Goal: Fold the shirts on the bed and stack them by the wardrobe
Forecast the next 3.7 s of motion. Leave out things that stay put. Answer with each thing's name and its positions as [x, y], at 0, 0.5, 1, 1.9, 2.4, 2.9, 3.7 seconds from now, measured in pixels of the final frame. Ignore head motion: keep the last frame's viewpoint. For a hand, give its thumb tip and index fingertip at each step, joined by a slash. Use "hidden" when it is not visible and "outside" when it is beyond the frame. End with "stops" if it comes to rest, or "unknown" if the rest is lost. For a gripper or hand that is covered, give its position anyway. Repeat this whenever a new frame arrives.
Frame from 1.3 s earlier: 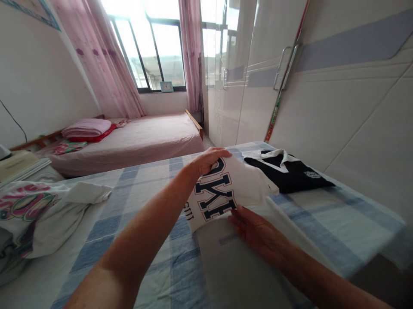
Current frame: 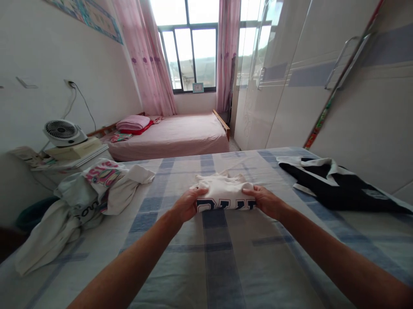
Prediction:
white shirt with large navy letters: [223, 194] [231, 201] [229, 258] [215, 226] [219, 176] [219, 195] [218, 197]
left hand: [211, 190]/[212, 187] [202, 197]/[208, 183] [186, 208]/[194, 189] [185, 191]/[176, 167] [198, 179]/[203, 167] [198, 195]/[199, 184] [214, 215]/[213, 192]
right hand: [240, 192]/[238, 190] [255, 184]/[243, 178] [272, 205]/[242, 210] [246, 200]/[242, 182] [248, 184]/[242, 180] [241, 194]/[237, 188] [228, 188]/[229, 180]

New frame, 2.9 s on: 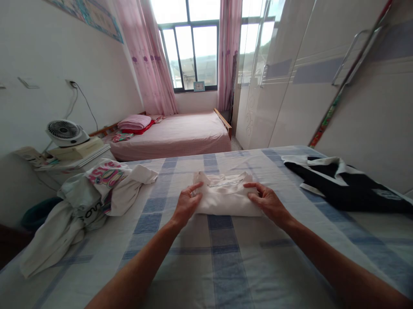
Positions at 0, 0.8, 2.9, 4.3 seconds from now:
white shirt with large navy letters: [225, 195] [224, 197] [246, 171] [346, 181]
left hand: [203, 195]/[203, 184] [220, 216]/[218, 192] [212, 200]/[212, 185] [211, 201]/[214, 193]
right hand: [247, 194]/[243, 188] [234, 188]/[234, 180] [254, 170]/[252, 162] [355, 184]/[365, 179]

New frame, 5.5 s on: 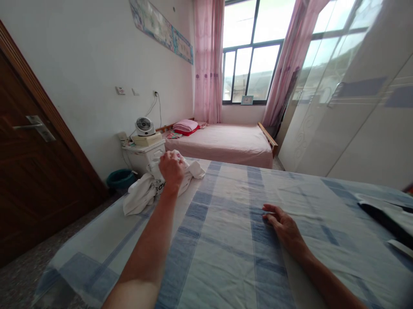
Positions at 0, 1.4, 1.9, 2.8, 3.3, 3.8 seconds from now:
white T-shirt with pink rabbit print: [183, 169] [265, 221] [314, 191] [256, 243] [253, 241] [266, 213]
left hand: [184, 159]/[180, 156] [241, 200]/[239, 203] [235, 149]/[231, 149] [236, 216]/[232, 203] [222, 207]/[221, 208] [200, 150]/[197, 151]

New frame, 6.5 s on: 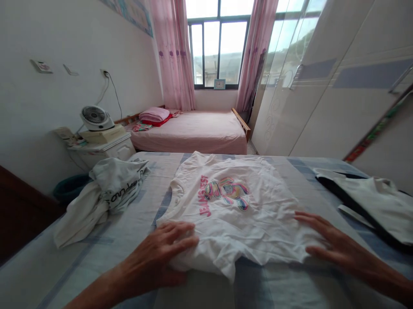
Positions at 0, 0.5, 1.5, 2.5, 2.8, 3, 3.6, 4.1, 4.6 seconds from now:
white T-shirt with pink rabbit print: [231, 202] [237, 194] [232, 215] [234, 216] [233, 214] [231, 213] [233, 210] [229, 214] [233, 216]
left hand: [185, 270]/[197, 240] [175, 205]/[184, 199] [185, 188]/[187, 182] [186, 189]/[186, 181] [186, 189]/[186, 181] [186, 189]/[187, 181] [186, 189]/[187, 180] [186, 189]/[187, 181] [171, 176]/[173, 173]
right hand: [305, 243]/[292, 218] [344, 212]/[335, 210] [287, 188]/[287, 188] [276, 172]/[277, 175] [267, 165]/[270, 159] [272, 164]/[275, 158] [234, 174]/[232, 168] [219, 182]/[217, 172] [296, 186]/[293, 186]

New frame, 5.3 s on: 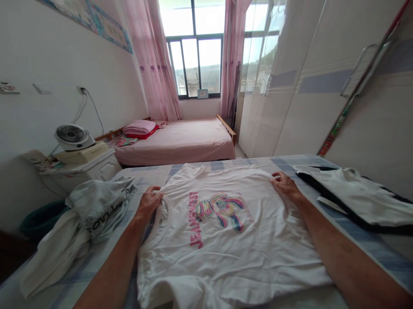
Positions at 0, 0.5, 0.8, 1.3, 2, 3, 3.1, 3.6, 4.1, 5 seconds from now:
white T-shirt with pink rabbit print: [225, 220] [224, 220] [229, 216] [219, 147] [230, 200] [231, 204] [231, 203] [229, 200] stops
left hand: [166, 192]/[163, 189] [172, 191]/[172, 186] [157, 174]/[158, 169] [140, 135]/[136, 119] [160, 219]/[164, 204] [167, 228]/[167, 218] [168, 230]/[169, 221] [193, 226]/[199, 214] [199, 235]/[203, 219] [186, 233]/[185, 217]
right hand: [271, 180]/[271, 176] [267, 181]/[261, 178] [278, 164]/[276, 159] [300, 132]/[305, 123] [296, 195]/[293, 184] [299, 205]/[295, 197] [304, 203]/[301, 197] [281, 196]/[279, 197] [296, 201]/[302, 207] [272, 199]/[271, 189]

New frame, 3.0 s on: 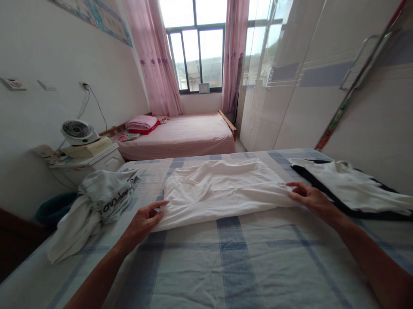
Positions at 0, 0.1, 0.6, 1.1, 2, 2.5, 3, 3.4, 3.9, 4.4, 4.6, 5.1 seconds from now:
left hand: [167, 210]/[168, 203] [169, 212]/[169, 206] [191, 210]/[197, 200] [196, 218]/[201, 205] [184, 216]/[184, 203] [181, 188]/[181, 184] [179, 189]/[180, 181] [178, 188]/[178, 177] [178, 193]/[184, 181] [176, 210]/[186, 197] [179, 215]/[187, 198] [178, 217]/[189, 220]
right hand: [289, 193]/[286, 187] [294, 192]/[292, 187] [274, 186]/[272, 187] [287, 190]/[293, 196] [266, 189]/[265, 180] [208, 188]/[211, 190] [207, 190]/[209, 189] [207, 189]/[210, 187] [210, 189]/[209, 189] [204, 194]/[205, 177] [205, 196]/[200, 181] [203, 199]/[197, 187]

